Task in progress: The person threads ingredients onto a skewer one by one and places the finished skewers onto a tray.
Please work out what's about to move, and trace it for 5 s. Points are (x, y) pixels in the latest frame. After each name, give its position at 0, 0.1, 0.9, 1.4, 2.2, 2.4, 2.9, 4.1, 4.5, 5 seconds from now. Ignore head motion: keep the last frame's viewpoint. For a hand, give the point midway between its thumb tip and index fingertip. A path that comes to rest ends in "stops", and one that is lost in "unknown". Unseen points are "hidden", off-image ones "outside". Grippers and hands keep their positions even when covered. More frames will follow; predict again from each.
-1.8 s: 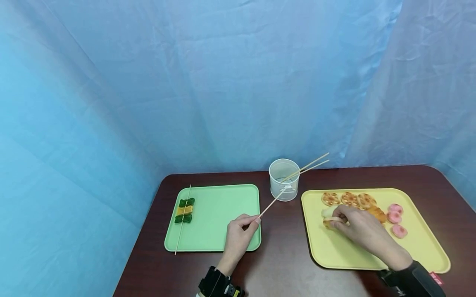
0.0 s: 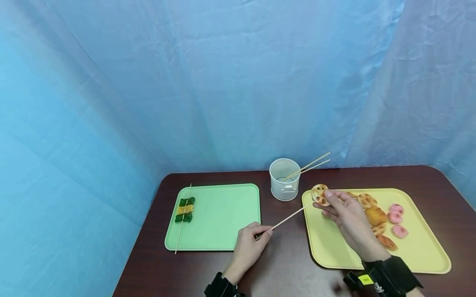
wooden skewer: (286, 220) (286, 220) (289, 219) (289, 220) (299, 211) (299, 210) (298, 210) (283, 214) stops
lotus root slice: (321, 195) (321, 195) (314, 200) (312, 201) (299, 209) (296, 211) (294, 214) (281, 217) stops
pale green vegetable wedge: (334, 212) (334, 212) (334, 212) (334, 212) (334, 212) (334, 212) (334, 212) (331, 213) (331, 213) (329, 203)
left hand: (274, 229) (274, 229) (278, 230) (283, 228) (292, 222) (293, 221) (291, 223) (275, 226) stops
right hand: (325, 193) (325, 194) (317, 197) (316, 199) (304, 206) (300, 209) (301, 209) (332, 209) (330, 211) (330, 204)

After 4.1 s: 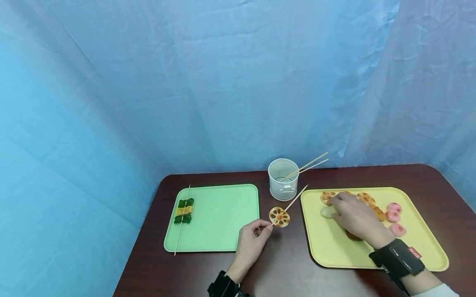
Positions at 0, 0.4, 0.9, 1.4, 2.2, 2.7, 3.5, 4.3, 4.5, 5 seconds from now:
wooden skewer: (282, 214) (281, 214) (281, 214) (281, 214) (289, 220) (289, 220) (290, 220) (294, 220) stops
lotus root slice: (280, 217) (279, 217) (278, 218) (279, 218) (285, 223) (285, 224) (287, 223) (292, 221) (292, 220) (289, 223)
pale green vegetable wedge: (330, 212) (330, 212) (328, 203) (327, 198) (326, 191) (323, 190) (319, 193) (305, 209) (303, 210) (300, 212)
left hand: (274, 226) (274, 227) (274, 227) (274, 227) (279, 230) (279, 231) (280, 232) (284, 232) stops
right hand: (331, 209) (329, 210) (329, 203) (329, 195) (329, 187) (326, 186) (321, 190) (307, 206) (304, 208) (302, 210)

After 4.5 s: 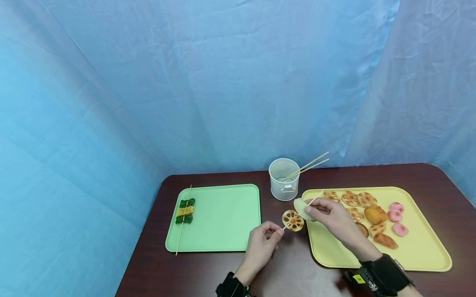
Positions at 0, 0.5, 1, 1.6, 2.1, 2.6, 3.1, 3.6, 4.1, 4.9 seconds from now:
lotus root slice: (293, 220) (290, 223) (285, 222) (282, 224) (282, 224) (283, 224) (282, 224) (282, 224) (283, 226) (285, 227)
pale green vegetable wedge: (303, 210) (301, 212) (296, 212) (293, 212) (293, 213) (294, 213) (293, 214) (293, 214) (294, 214) (296, 216)
lotus root slice: (331, 196) (331, 196) (331, 196) (331, 196) (329, 197) (329, 197) (332, 199) (332, 200) (329, 195) (324, 190)
right hand: (305, 208) (302, 210) (322, 192) (333, 191) (331, 194) (330, 195) (332, 198) (333, 198) (333, 192) (330, 187)

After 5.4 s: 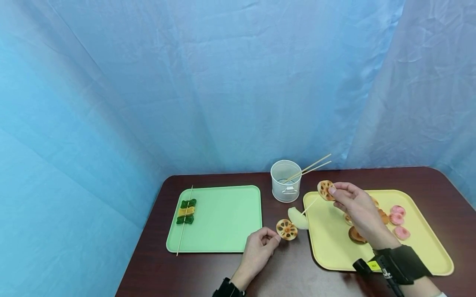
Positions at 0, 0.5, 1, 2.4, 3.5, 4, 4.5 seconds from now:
wooden skewer: (293, 223) (293, 223) (294, 223) (295, 219) (282, 214) (252, 204) (222, 202)
lotus root slice: (286, 229) (287, 230) (287, 230) (286, 226) (273, 223) (243, 214) (218, 211)
pale green vegetable wedge: (298, 219) (298, 219) (299, 219) (298, 217) (284, 212) (253, 202) (224, 198)
lotus root slice: (326, 191) (322, 193) (321, 195) (308, 205) (294, 200) (260, 190) (227, 185)
left hand: (282, 238) (282, 238) (282, 238) (281, 235) (267, 230) (240, 223) (216, 221)
right hand: (331, 188) (328, 189) (326, 191) (314, 202) (313, 200) (321, 200) (322, 199)

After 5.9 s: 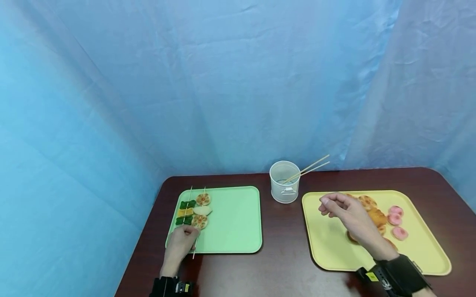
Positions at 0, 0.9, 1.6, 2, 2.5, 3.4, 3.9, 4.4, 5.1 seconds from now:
wooden skewer: (303, 174) (303, 174) (309, 173) (326, 173) (316, 181) (274, 205) (267, 209) (257, 207) (246, 192)
left hand: (199, 230) (238, 212) (251, 218) (249, 215) (259, 215) (270, 205) (275, 209) (271, 206) (255, 208)
right hand: (322, 200) (326, 168) (330, 165) (356, 165) (353, 180) (310, 204) (302, 207) (295, 212) (335, 203)

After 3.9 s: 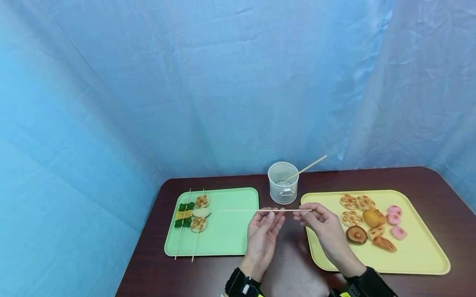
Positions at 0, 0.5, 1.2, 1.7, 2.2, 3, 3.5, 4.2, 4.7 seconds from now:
wooden skewer: (266, 210) (255, 208) (244, 194) (253, 201) (254, 205) (255, 209) (260, 209) (280, 221) (287, 224)
brown mushroom cap: (356, 235) (356, 235) (356, 235) (356, 235) (356, 235) (340, 229) (337, 226) (326, 204) (322, 200)
left hand: (274, 210) (269, 208) (254, 210) (247, 215) (247, 220) (250, 222) (253, 223) (268, 231) (273, 234)
right hand: (301, 208) (294, 213) (333, 203) (346, 217) (352, 232) (337, 227) (333, 224) (325, 199) (323, 194)

